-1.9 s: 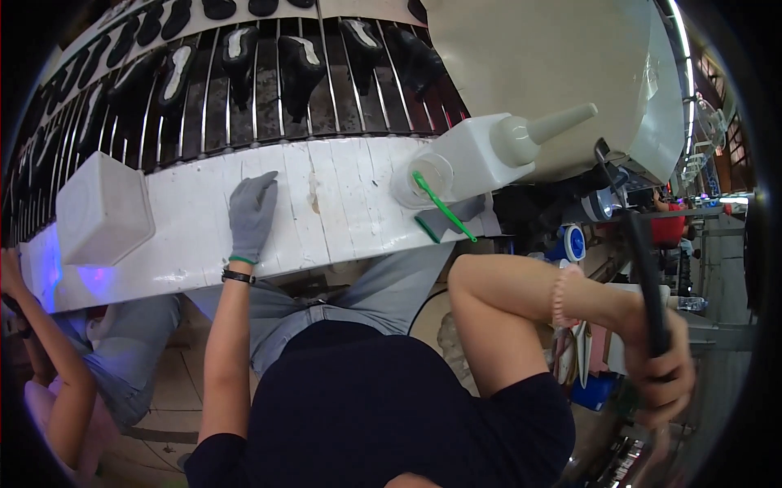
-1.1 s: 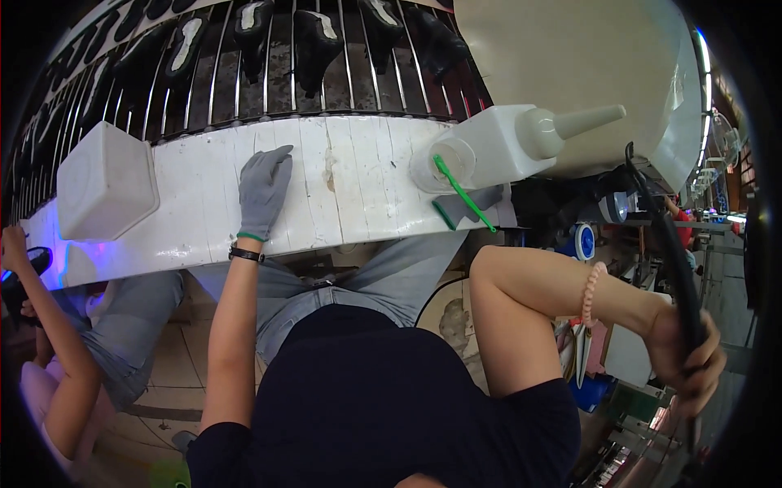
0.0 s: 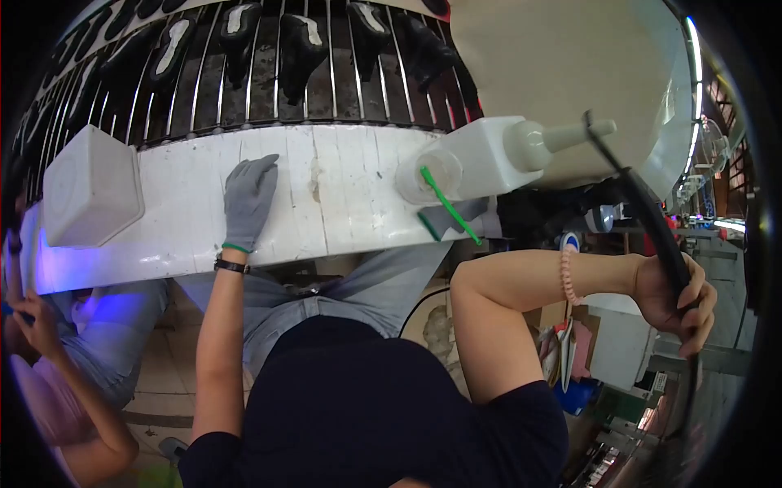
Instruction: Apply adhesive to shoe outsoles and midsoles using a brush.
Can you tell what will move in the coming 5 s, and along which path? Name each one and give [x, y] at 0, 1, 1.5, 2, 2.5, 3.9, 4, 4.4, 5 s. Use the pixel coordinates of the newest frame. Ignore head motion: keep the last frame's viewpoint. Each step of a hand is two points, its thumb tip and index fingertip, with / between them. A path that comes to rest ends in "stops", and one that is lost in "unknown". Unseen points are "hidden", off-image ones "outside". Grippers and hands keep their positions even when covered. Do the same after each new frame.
long black back scratcher: [671, 259] [650, 271] [678, 267] [650, 288] [649, 266] [683, 275] [648, 254] [674, 243] [687, 273]
right hand: [684, 337]/[670, 356] [670, 386]/[658, 406] [684, 390]/[672, 414] [664, 405]/[647, 423] [677, 393]/[665, 412] [696, 389]/[681, 409] [662, 381]/[644, 402] [685, 371]/[669, 388] [683, 400]/[666, 418]

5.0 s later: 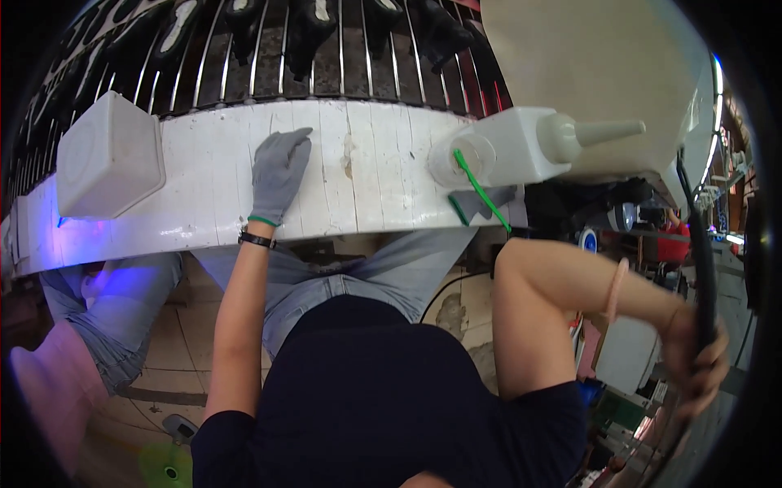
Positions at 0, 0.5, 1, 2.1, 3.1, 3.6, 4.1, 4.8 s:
long black back scratcher: [705, 293] [706, 333] [699, 314] [696, 306] [685, 332] [698, 327] [702, 304] [658, 285]
right hand: [686, 415]/[670, 429] [680, 433]/[660, 453] [678, 438]/[670, 449] [686, 424]/[672, 442] [666, 445]/[655, 457] [634, 464]/[624, 470] [679, 432]/[670, 446] [666, 405]/[656, 427]

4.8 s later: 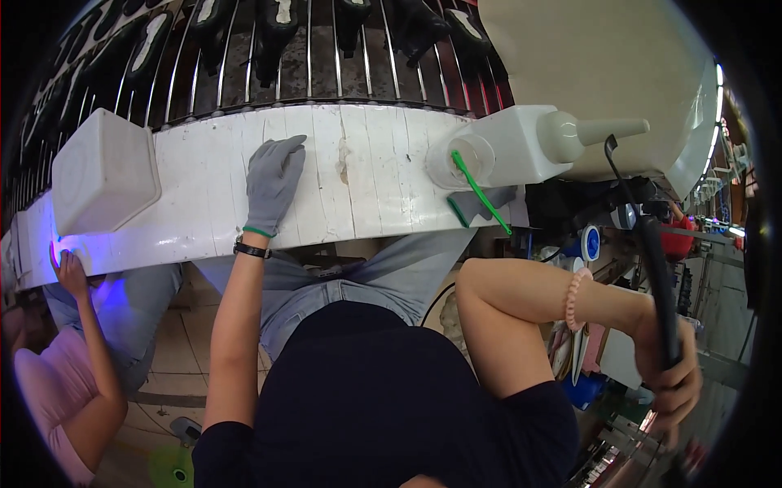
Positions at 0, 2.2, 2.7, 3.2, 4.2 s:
long black back scratcher: [662, 287] [550, 254] [530, 288] [539, 294] [539, 294]
right hand: [664, 415]/[653, 437] [545, 262]/[550, 252] [544, 265]/[558, 263] [550, 254]/[574, 251] [343, 199]/[333, 171]

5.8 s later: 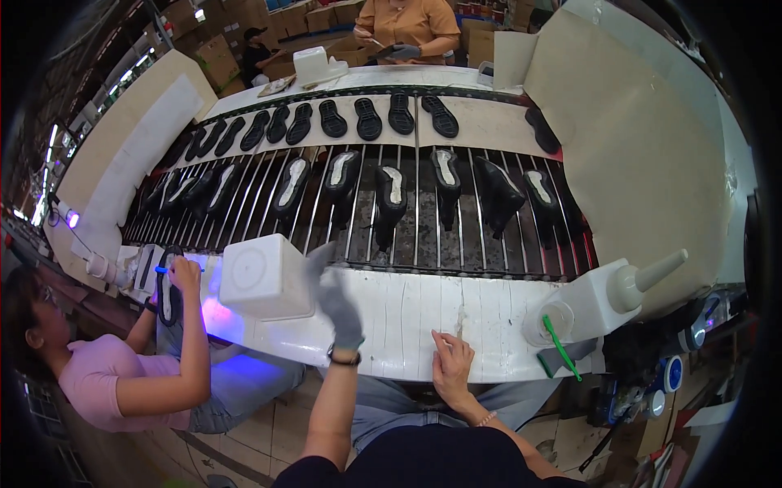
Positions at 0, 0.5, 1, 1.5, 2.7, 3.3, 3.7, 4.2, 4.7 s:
green toothbrush: [561, 348] [561, 348] [561, 348] [561, 348] [555, 337] [515, 366] [503, 385] [519, 330] [514, 347]
black ankle boot with white underside: [499, 195] [499, 195] [499, 195] [485, 196] [417, 362] [461, 375] [473, 369] stops
black ankle boot with white underside: [390, 203] [379, 169] [377, 181] stops
left hand: [328, 270]/[325, 249] [388, 196]/[367, 196] [407, 268]/[392, 253] [413, 286]/[405, 273] [400, 346]/[428, 339] [471, 387]/[443, 349] [485, 381]/[461, 355] [491, 378]/[468, 357] [481, 374]/[466, 357]
right hand: [440, 356]/[436, 334] [437, 358]/[436, 334] [492, 251]/[506, 239] [490, 189]/[507, 190] [559, 346]/[563, 345] [518, 368]/[515, 363] [501, 388]/[506, 383] [520, 336]/[526, 339] [516, 351]/[520, 353]

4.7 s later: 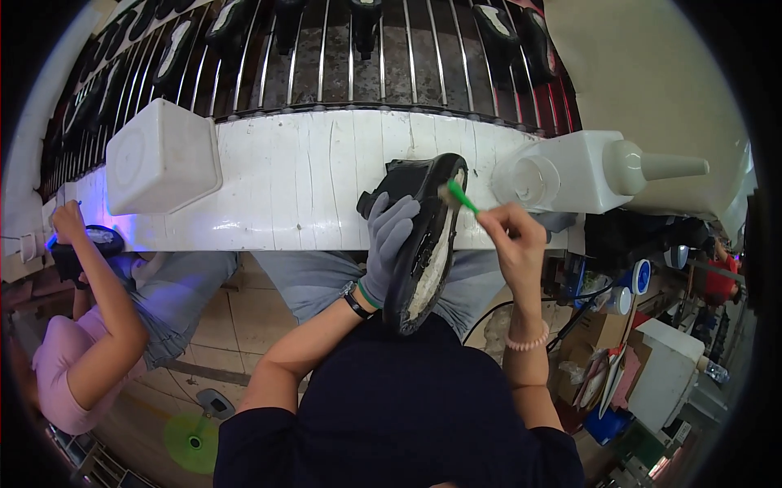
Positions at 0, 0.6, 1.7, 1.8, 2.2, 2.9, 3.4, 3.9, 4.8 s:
green toothbrush: [477, 211] [475, 230] [482, 270] [502, 251] [538, 235] [548, 244] [560, 208] [540, 212] [558, 227]
black ankle boot with white underside: [422, 240] [423, 241] [435, 247] [440, 239] [458, 215] [460, 208] [397, 151] [365, 196] [477, 229]
left hand: [432, 245]/[409, 223] [436, 243]/[416, 219] [437, 278]/[465, 199] [440, 276]/[470, 198] [428, 254]/[454, 210] [428, 249]/[458, 203] [382, 193]/[392, 149] [337, 165]/[384, 176] [468, 213]/[456, 169]
right hand: [480, 217]/[485, 220] [477, 234]/[482, 238] [477, 266]/[493, 252] [488, 245]/[506, 235] [517, 230]/[531, 224] [519, 232]/[536, 225] [550, 213]/[557, 209] [535, 213]/[530, 213] [531, 222]/[538, 216]

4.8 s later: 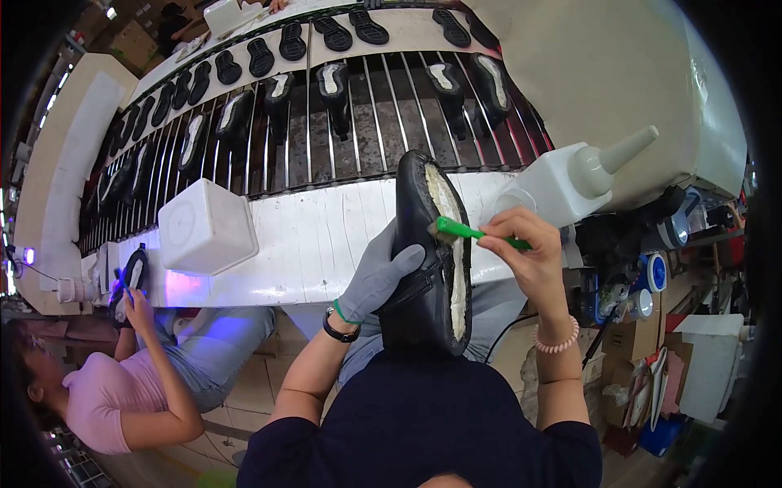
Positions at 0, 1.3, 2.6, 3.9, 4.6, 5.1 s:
green toothbrush: [479, 235] [474, 281] [468, 272] [458, 199] [403, 318] [488, 245]
black ankle boot with white underside: [431, 256] [415, 252] [439, 305] [368, 245] [382, 249] [369, 230]
left hand: [422, 246]/[424, 216] [406, 234]/[413, 221] [449, 291]/[464, 281] [363, 252]/[368, 230] [389, 253]/[377, 233] [374, 249]/[340, 204]
right hand: [484, 243]/[488, 236] [481, 286]/[485, 271] [476, 283]/[476, 266] [462, 207]/[462, 203] [420, 310]/[419, 302] [490, 257]/[491, 249]

